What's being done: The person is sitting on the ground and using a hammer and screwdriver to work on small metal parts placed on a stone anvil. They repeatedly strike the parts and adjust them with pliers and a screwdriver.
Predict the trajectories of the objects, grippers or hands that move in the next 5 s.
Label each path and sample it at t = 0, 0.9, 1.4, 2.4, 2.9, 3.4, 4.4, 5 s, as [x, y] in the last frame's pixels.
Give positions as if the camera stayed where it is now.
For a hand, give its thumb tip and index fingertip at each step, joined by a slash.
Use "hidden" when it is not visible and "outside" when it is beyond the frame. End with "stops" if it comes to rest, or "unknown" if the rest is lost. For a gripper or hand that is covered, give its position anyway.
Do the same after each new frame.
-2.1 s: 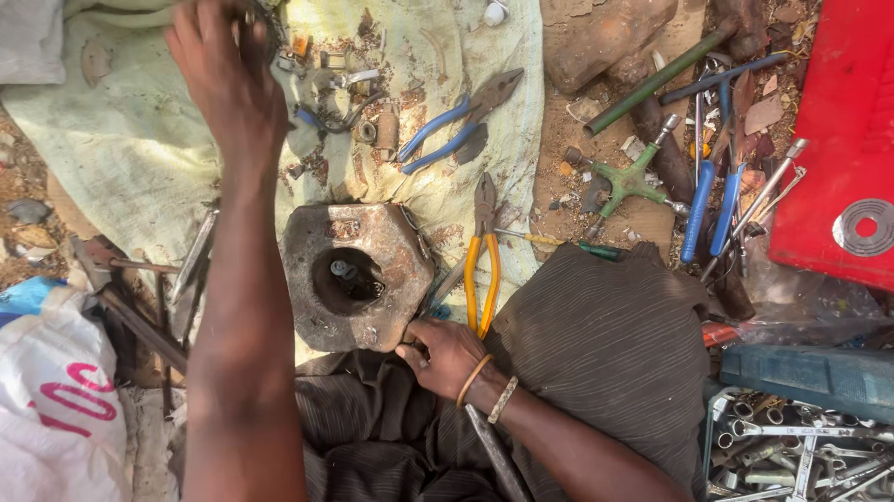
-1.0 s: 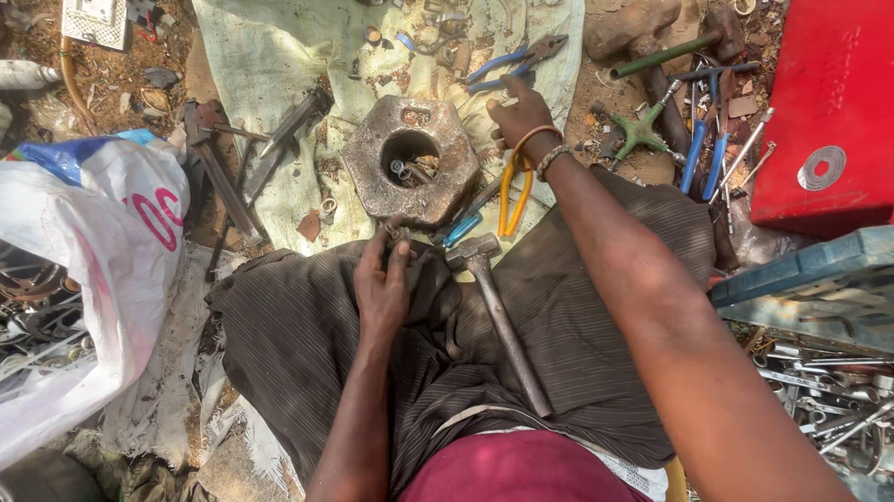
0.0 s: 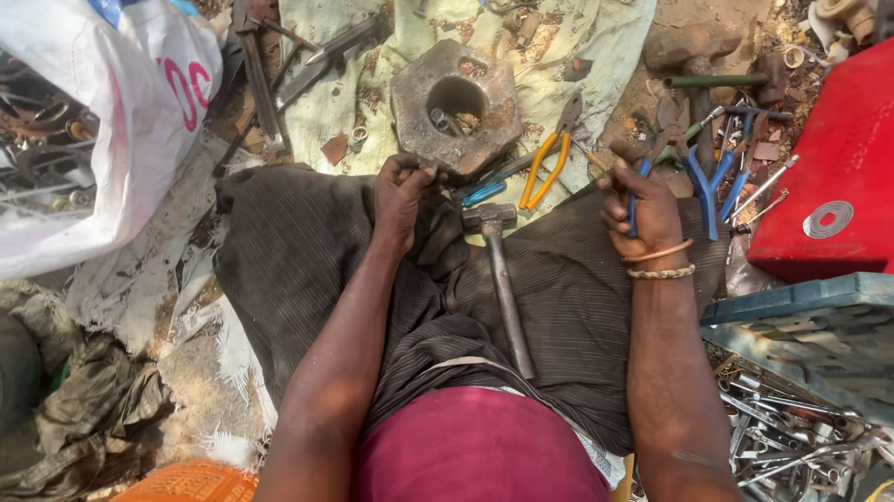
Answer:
blue-handled pliers: [647, 163] [518, 220] [495, 219] [515, 183] [386, 137] [379, 148] [369, 149] [429, 160]
metal hammer: [504, 286] [504, 286] [504, 286] [504, 286] [520, 270] [518, 276] [544, 140] [502, 214]
small dark metal part: [430, 170] [432, 159] [441, 183] [542, 128] [427, 124] [418, 135] [411, 135] [499, 130]
left hand: [430, 172]/[424, 161] [429, 171]/[435, 153] [427, 170]/[445, 179] [496, 239]/[478, 178] [355, 160]/[362, 139] [345, 173]/[351, 156] [338, 176]/[342, 157] [417, 189]/[425, 170]
right hand: [621, 165]/[612, 147] [505, 241]/[494, 217] [488, 255]/[482, 236] [496, 203]/[494, 180] [510, 293]/[528, 242] [501, 283]/[513, 246] [498, 210]/[506, 186] [524, 198]/[543, 156]

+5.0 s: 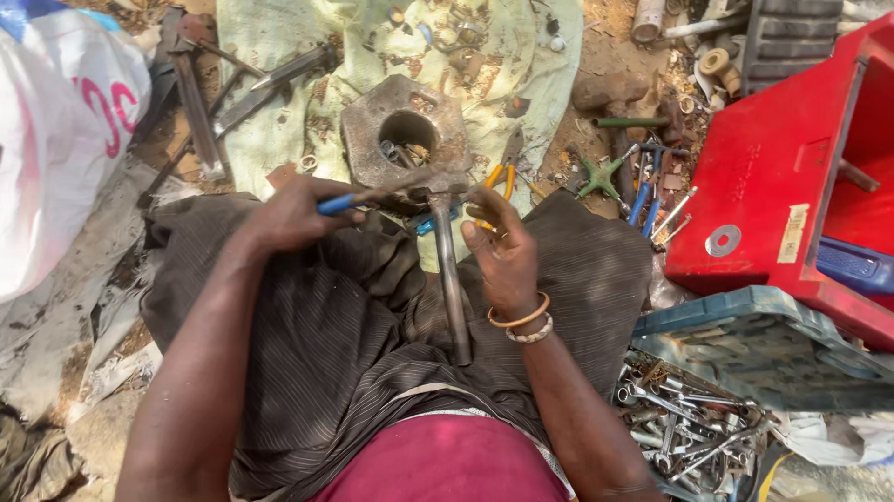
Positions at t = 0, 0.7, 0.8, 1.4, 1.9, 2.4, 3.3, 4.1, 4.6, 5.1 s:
blue-handled pliers: [366, 197] [415, 226] [413, 229] [443, 242] [528, 207] [551, 160] [546, 207] stops
light-blue-handled screwdriver: [425, 224] [425, 224] [425, 224] [425, 224] [425, 224] [425, 224] [425, 224] [488, 234] [434, 217] [444, 277]
small round brass fitting: hidden hidden hidden hidden hidden hidden [571, 172] [515, 225] [473, 264] [496, 243]
left hand: [356, 224]/[363, 205] [416, 248]/[411, 239] [414, 248]/[411, 239] [456, 266]/[442, 249] [403, 176]/[399, 176] [451, 70]/[458, 65] [311, 117]/[315, 123] [349, 177]/[344, 182] [454, 236]/[444, 229] [448, 294]/[437, 276]
right hand: [463, 234]/[479, 198] [477, 175]/[468, 173] [393, 249]/[388, 196] [477, 203]/[464, 205] [545, 180]/[561, 173] [533, 154]/[558, 146] [570, 144]/[564, 150] [504, 242]/[512, 240] [472, 277]/[461, 248] [512, 250]/[493, 224]

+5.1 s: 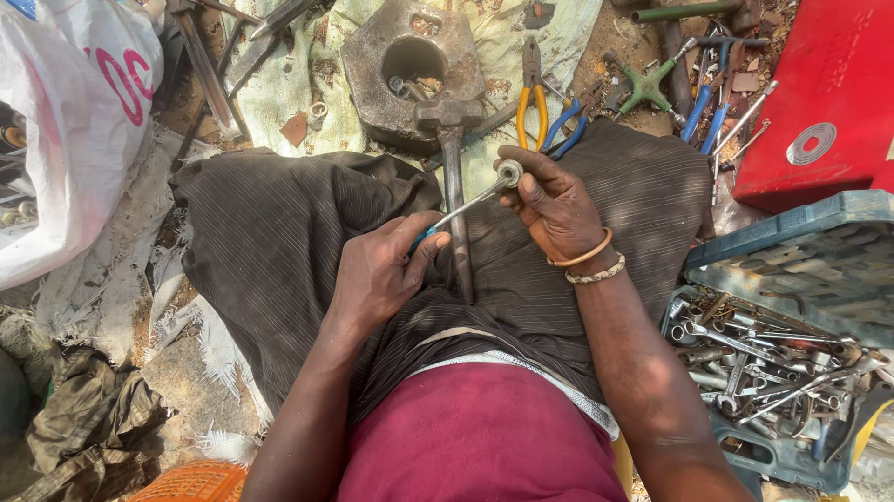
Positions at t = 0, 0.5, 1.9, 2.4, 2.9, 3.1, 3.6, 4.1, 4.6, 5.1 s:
metal hammer: [455, 195] [455, 195] [455, 195] [455, 195] [455, 195] [455, 195] [455, 195] [455, 195] [478, 192] [412, 128]
light-blue-handled screwdriver: [447, 219] [433, 185] [445, 199] [437, 236] [455, 206] [466, 197] [461, 189] [365, 131] stops
small round brass fitting: [508, 173] [484, 148] [493, 194] [517, 171] [544, 145] [527, 149] [509, 152] [410, 104] [389, 120] [387, 119]
left hand: [446, 238]/[437, 218] [435, 196]/[425, 188] [437, 212]/[424, 203] [409, 242]/[395, 231] [430, 225]/[423, 216] [457, 214]/[444, 209] [459, 200]/[447, 194] [369, 140]/[350, 142] [347, 133]/[338, 136] [350, 138]/[335, 146]
right hand: [526, 180]/[505, 152] [481, 167]/[488, 115] [479, 186]/[480, 176] [476, 233]/[498, 240] [566, 133]/[549, 130] [553, 138]/[533, 124] [530, 146]/[529, 128] [489, 167]/[505, 143] [452, 180]/[457, 167] [412, 161]/[430, 100]

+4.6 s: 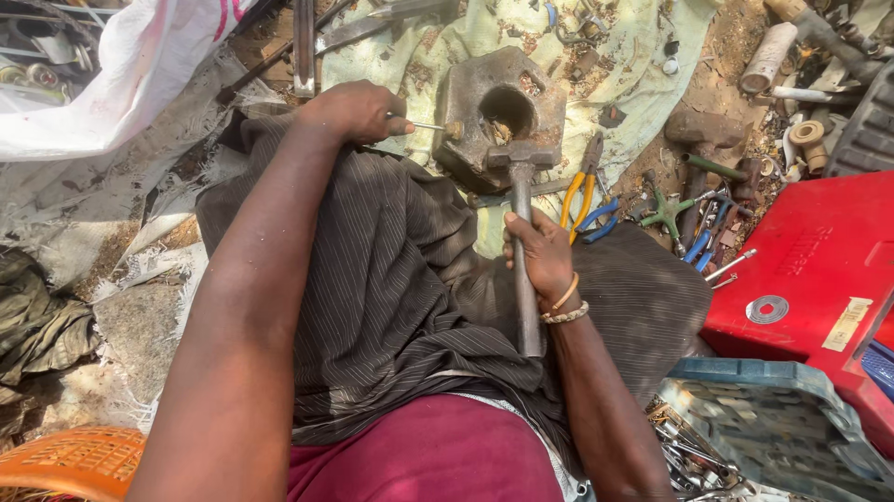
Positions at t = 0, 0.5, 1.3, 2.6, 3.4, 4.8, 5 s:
metal hammer: [524, 234] [503, 158] [544, 150] [670, 111] [508, 172] [529, 251] [529, 251]
light-blue-handled screwdriver: [411, 124] [412, 125] [411, 124] [407, 120] [410, 128] [371, 76] [371, 76]
small round brass fitting: [454, 131] [452, 129] [449, 130] [450, 125] [455, 136] [552, 185] [553, 191]
left hand: [411, 124]/[394, 121] [410, 130]/[386, 129] [412, 131]/[382, 130] [410, 125]/[390, 118] [408, 123]/[390, 118] [484, 155]/[477, 129] [550, 192]/[548, 173]
right hand: [506, 214]/[507, 203] [497, 187]/[534, 140] [540, 168]/[562, 137] [590, 162]/[621, 127] [494, 177]/[505, 168] [580, 185]/[560, 165] [574, 186]/[557, 174]

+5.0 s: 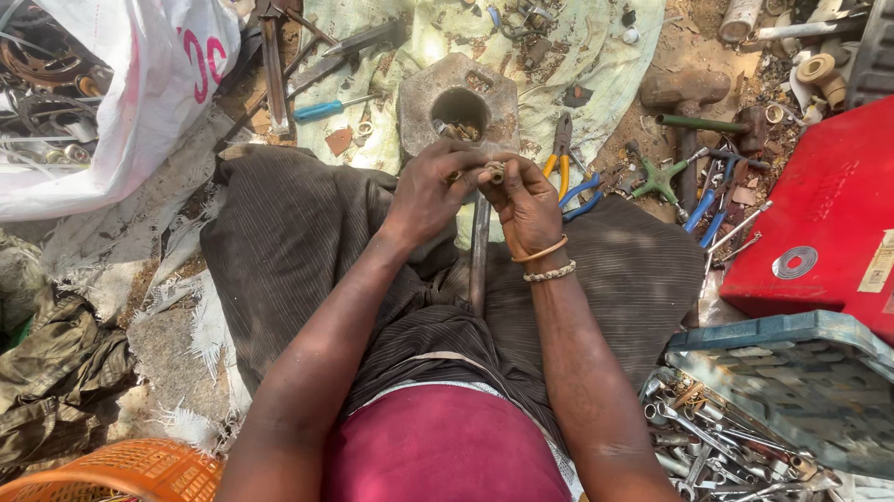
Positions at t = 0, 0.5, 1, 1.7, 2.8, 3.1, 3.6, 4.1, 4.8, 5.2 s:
metal hammer: [481, 230] [481, 230] [481, 230] [485, 215] [458, 169] [444, 163] [456, 150] [437, 155] [449, 172] [479, 221]
small round brass fitting: [493, 173] [486, 169] [490, 182] [421, 139] [427, 147] [425, 139] [424, 138] [418, 135] [418, 139] [419, 146]
left hand: [485, 173]/[484, 157] [481, 171]/[474, 167] [442, 137]/[418, 93] [425, 141]/[419, 122] [436, 151]/[428, 138] [435, 149]/[425, 137] [435, 148]/[425, 137] [431, 146]/[420, 140] [425, 148]/[419, 132] [444, 154]/[436, 128]
right hand: [513, 165]/[497, 158] [498, 173]/[496, 157] [507, 177]/[484, 143] [473, 201]/[475, 203] [446, 169]/[472, 134] [439, 169]/[464, 135] [443, 163]/[470, 130] [441, 172]/[463, 139] [448, 184]/[467, 156] [481, 197]/[488, 188]

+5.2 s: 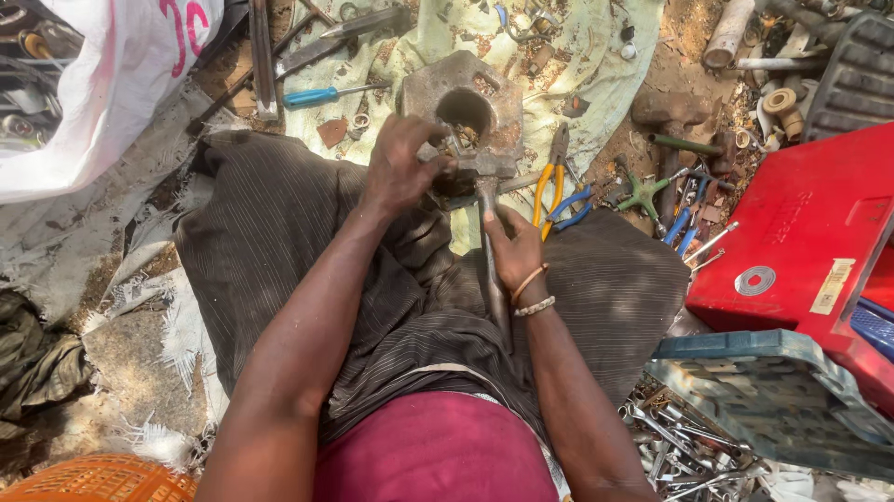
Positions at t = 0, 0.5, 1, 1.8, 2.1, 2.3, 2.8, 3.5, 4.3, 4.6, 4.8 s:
metal hammer: [490, 234] [501, 278] stops
small round brass fitting: [430, 152] [510, 187] [521, 184] [519, 183] [516, 175] [521, 193] [525, 208] [509, 182] hidden hidden hidden
left hand: [456, 162]/[450, 135] [510, 200]/[507, 173] [527, 193]/[527, 175] [526, 186]/[514, 178] [528, 189]/[520, 173] [527, 201]/[526, 180] [545, 228]/[550, 200] [509, 195]/[513, 171] [395, 155]/[406, 157] [414, 153]/[426, 151] [421, 152]/[431, 150]
right hand: [488, 208]/[492, 198] [520, 196]/[508, 172] [530, 190]/[515, 171] [525, 193]/[513, 173] [526, 190]/[513, 170] [531, 194]/[519, 178] [520, 205]/[513, 194] [522, 199]/[513, 191] [484, 178]/[477, 177] [283, 169]/[248, 167] [126, 194]/[82, 131]

